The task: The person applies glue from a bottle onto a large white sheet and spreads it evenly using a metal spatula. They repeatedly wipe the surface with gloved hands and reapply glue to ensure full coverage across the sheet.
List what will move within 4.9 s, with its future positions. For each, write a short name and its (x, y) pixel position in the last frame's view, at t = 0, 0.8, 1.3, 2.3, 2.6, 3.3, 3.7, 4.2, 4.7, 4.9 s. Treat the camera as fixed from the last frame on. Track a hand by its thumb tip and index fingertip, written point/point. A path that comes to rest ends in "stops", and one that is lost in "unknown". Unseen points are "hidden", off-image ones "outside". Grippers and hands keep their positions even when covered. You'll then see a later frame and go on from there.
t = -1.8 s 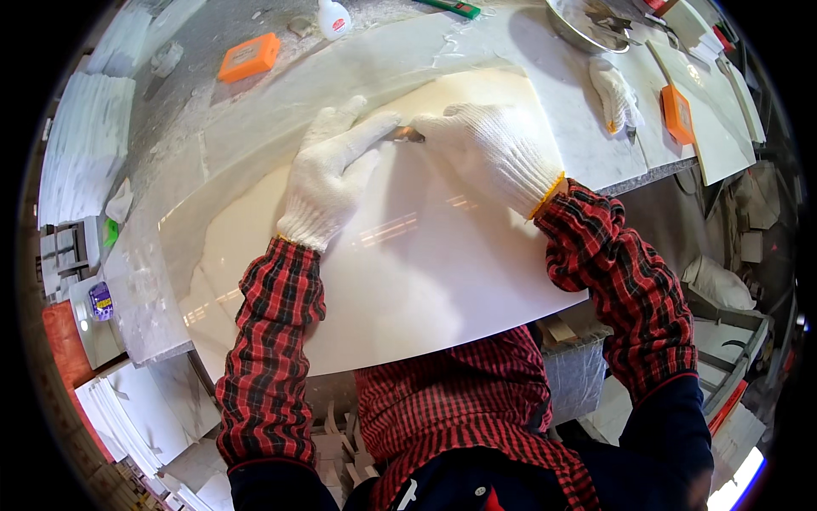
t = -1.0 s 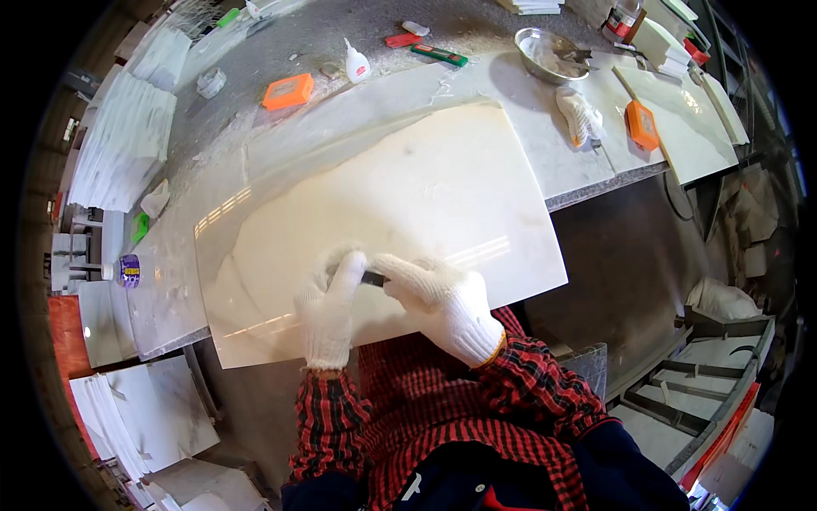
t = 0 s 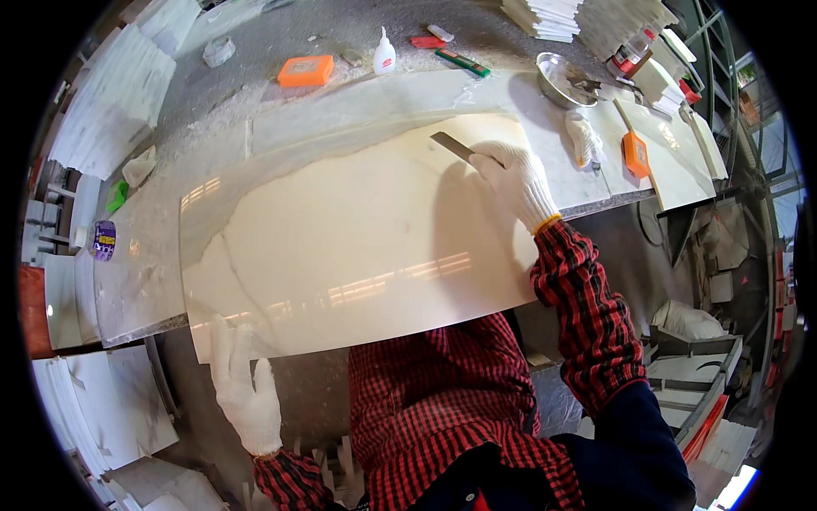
flat metal scraper blade: (457, 148) (427, 141) (419, 150) (472, 258) (427, 266) (427, 299) (390, 315) (391, 261) (430, 251) (430, 255)
left hand: (265, 363)/(245, 332) (333, 112)/(331, 99) (331, 112)/(330, 102) (193, 344)/(162, 333) (243, 395)/(197, 390) (399, 352)/(384, 306) (413, 340)/(420, 318) (402, 296)/(412, 292) (445, 291)/(443, 283) (445, 291)/(439, 287)
right hand: (476, 160)/(473, 157) (455, 152)/(451, 153) (444, 163)/(446, 163) (479, 290)/(472, 258) (435, 307)/(432, 262) (429, 336)/(440, 283) (428, 342)/(411, 302) (580, 187)/(576, 172) (600, 112)/(592, 93) (594, 107)/(588, 105)

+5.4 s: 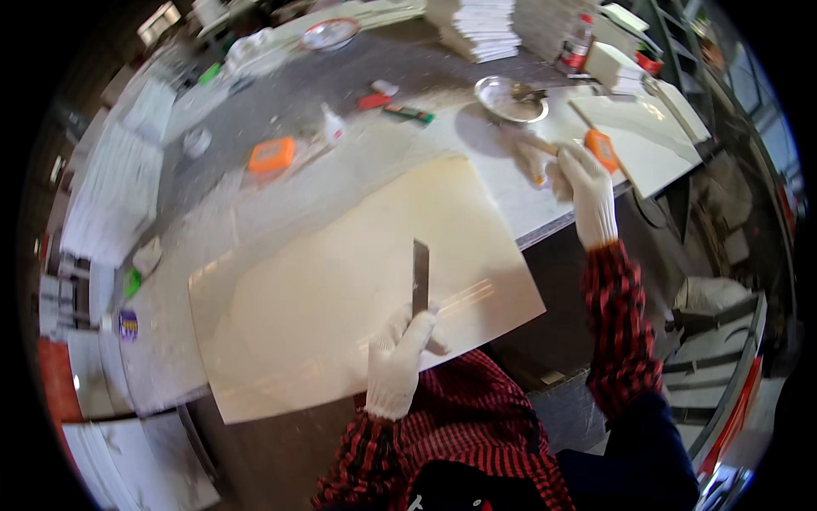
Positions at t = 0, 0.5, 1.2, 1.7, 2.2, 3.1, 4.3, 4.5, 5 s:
flat metal scraper blade: (420, 281) (402, 294) (404, 307) (407, 308) (412, 305) (419, 313) (412, 313) (421, 314) (405, 310)
flat metal scraper blade: (537, 142) (398, 288) (403, 272) (395, 310) (384, 328) (398, 316) (413, 306) (395, 340) (464, 275)
left hand: (426, 313)/(436, 308) (406, 328)/(414, 319) (399, 341)/(410, 333) (401, 344)/(407, 331) (400, 343)/(407, 333) (403, 350)/(409, 343) (402, 350)/(409, 346) (404, 351)/(409, 342) (396, 347)/(408, 342)
right hand: (563, 155)/(551, 150) (437, 308)/(435, 284) (438, 291)/(434, 272) (431, 323)/(425, 307) (422, 337)/(417, 323) (434, 333)/(428, 323) (449, 322)/(447, 311) (429, 344)/(425, 330) (482, 298)/(473, 297)

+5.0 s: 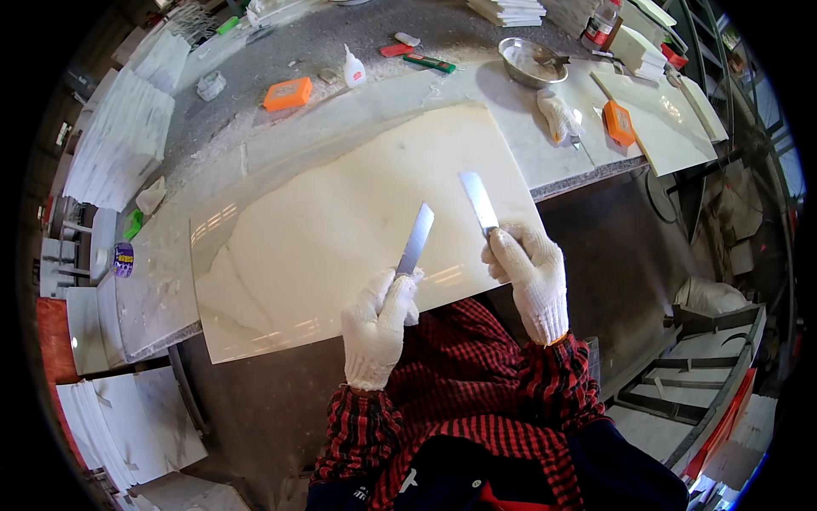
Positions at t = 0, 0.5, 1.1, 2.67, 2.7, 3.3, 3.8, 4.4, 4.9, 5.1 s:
flat metal scraper blade: (415, 243) (435, 248) (437, 267) (330, 236) (331, 237) (415, 230) (514, 260) (341, 244) (547, 202) (583, 208)
flat metal scraper blade: (481, 204) (414, 269) (477, 163) (592, 90) (590, 89) (565, 77) stops
left hand: (403, 280)/(415, 279) (414, 286)/(422, 282) (428, 283)/(424, 268) (327, 271)/(349, 270) (328, 272)/(350, 270) (412, 268)/(440, 267) (498, 306)/(523, 318) (317, 289)/(350, 261) (357, 260)/(320, 215) (366, 224)/(339, 172)
right hand: (496, 235)/(487, 237) (455, 282)/(447, 267) (489, 194)/(465, 204) (609, 105)/(603, 99) (608, 101)/(603, 96) (589, 118)/(581, 112) (516, 262)/(490, 274) (348, 254)/(331, 248) (544, 206)/(523, 203) (586, 211)/(563, 211)

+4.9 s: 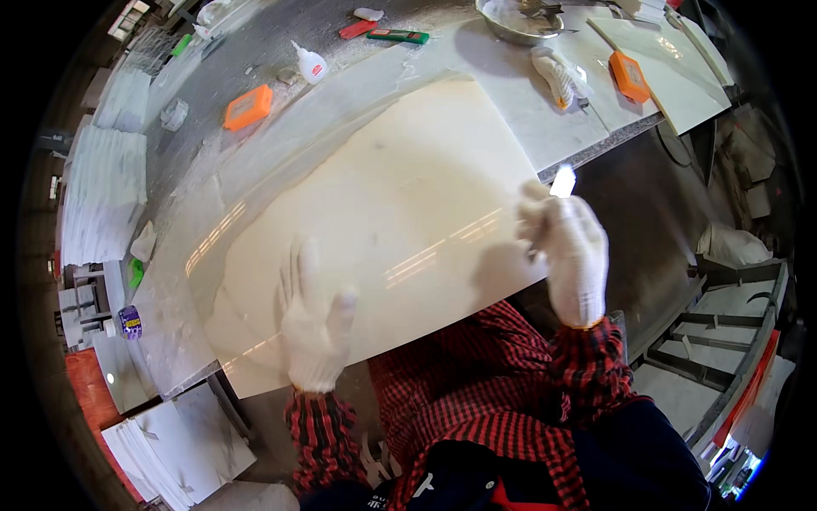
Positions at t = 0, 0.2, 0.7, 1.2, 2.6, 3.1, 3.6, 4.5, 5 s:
flat metal scraper blade: (559, 192) (602, 192) (585, 204) (550, 225) (469, 131) (438, 148) (297, 327) (263, 376) hidden
left hand: (351, 290)/(304, 243) (357, 240)/(316, 187) (463, 223)/(456, 152) (318, 228)/(342, 184) (326, 344)/(324, 308) (310, 353)/(318, 313) (294, 446)/(317, 378) (290, 411)/(296, 387) (272, 455)/(273, 413)
right hand: (557, 199)/(531, 193) (606, 196)/(578, 197) (594, 193)/(567, 190) (552, 219)/(538, 203) (480, 162)/(469, 164) (456, 165)/(446, 162) (328, 344)/(321, 332) (295, 392)/(297, 387) (271, 444)/(268, 431)

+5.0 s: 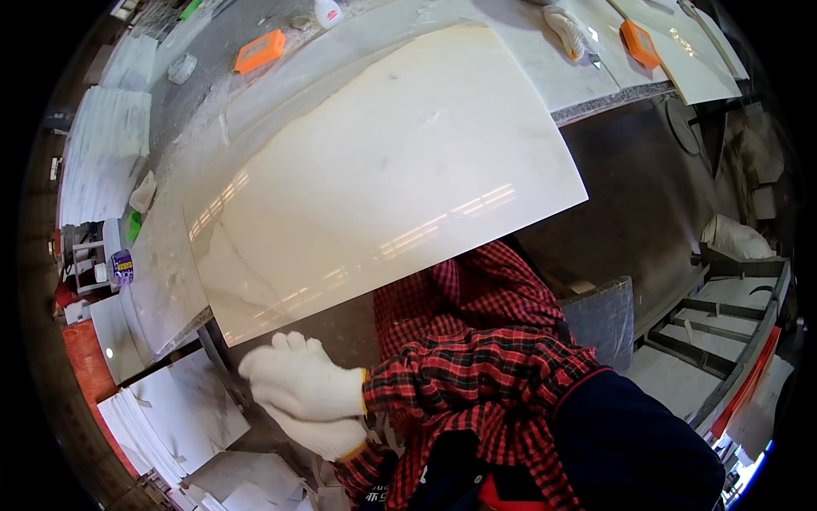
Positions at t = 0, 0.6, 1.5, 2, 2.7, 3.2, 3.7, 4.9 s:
flat metal scraper blade: hidden hidden (618, 144) (617, 149) (634, 172) (630, 173) (632, 167) (530, 147)
left hand: (259, 401)/(266, 354) (469, 261)/(434, 212) (249, 351)/(224, 350) (453, 309)/(419, 255) (441, 230)/(387, 160) (490, 199)/(468, 127) (502, 196)/(477, 121) (416, 253)/(386, 205)
right hand: (260, 388)/(257, 373) (563, 137)/(532, 127) (615, 159)/(590, 159) (611, 165)/(586, 164) (630, 179)/(612, 169) (625, 181)/(606, 171) (627, 176)/(608, 168) (551, 177)/(541, 148)

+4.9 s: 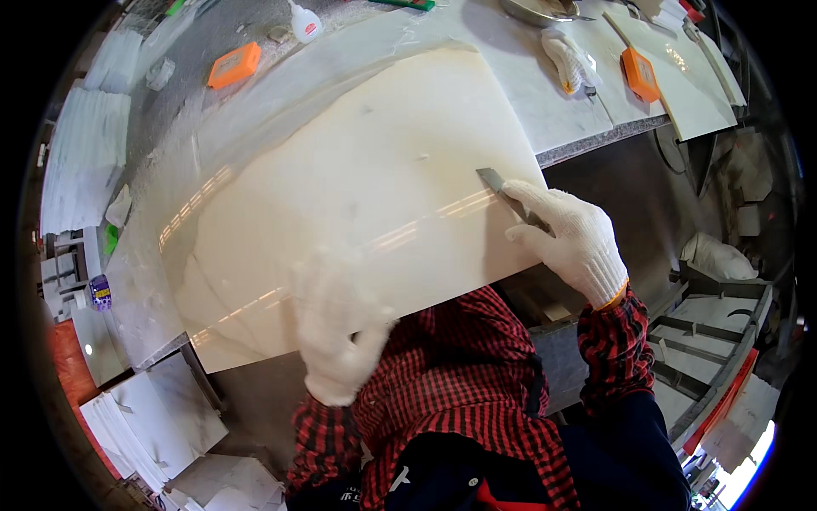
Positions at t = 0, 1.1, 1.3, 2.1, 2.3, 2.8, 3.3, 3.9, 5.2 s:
flat metal scraper blade: (504, 192) (453, 182) (446, 170) (522, 76) (534, 73) (530, 65) stops
small white glue bottle with red label: (305, 22) (305, 22) (305, 22) (305, 22) (305, 22) (297, 28) (367, 211) (399, 214) (315, 82)
left hand: (381, 305)/(350, 260) (410, 309)/(395, 271) (410, 309)/(395, 271) (275, 117)/(253, 101) (313, 58)/(272, 52) (310, 32)/(296, 44) (366, 232)/(360, 219) (390, 221)/(372, 240) (314, 102)/(313, 86)
right hand: (524, 225)/(516, 192) (486, 211)/(471, 182) (480, 202)/(466, 171) (534, 107)/(533, 77) (539, 105)/(539, 76) (536, 106)/(540, 77) stops

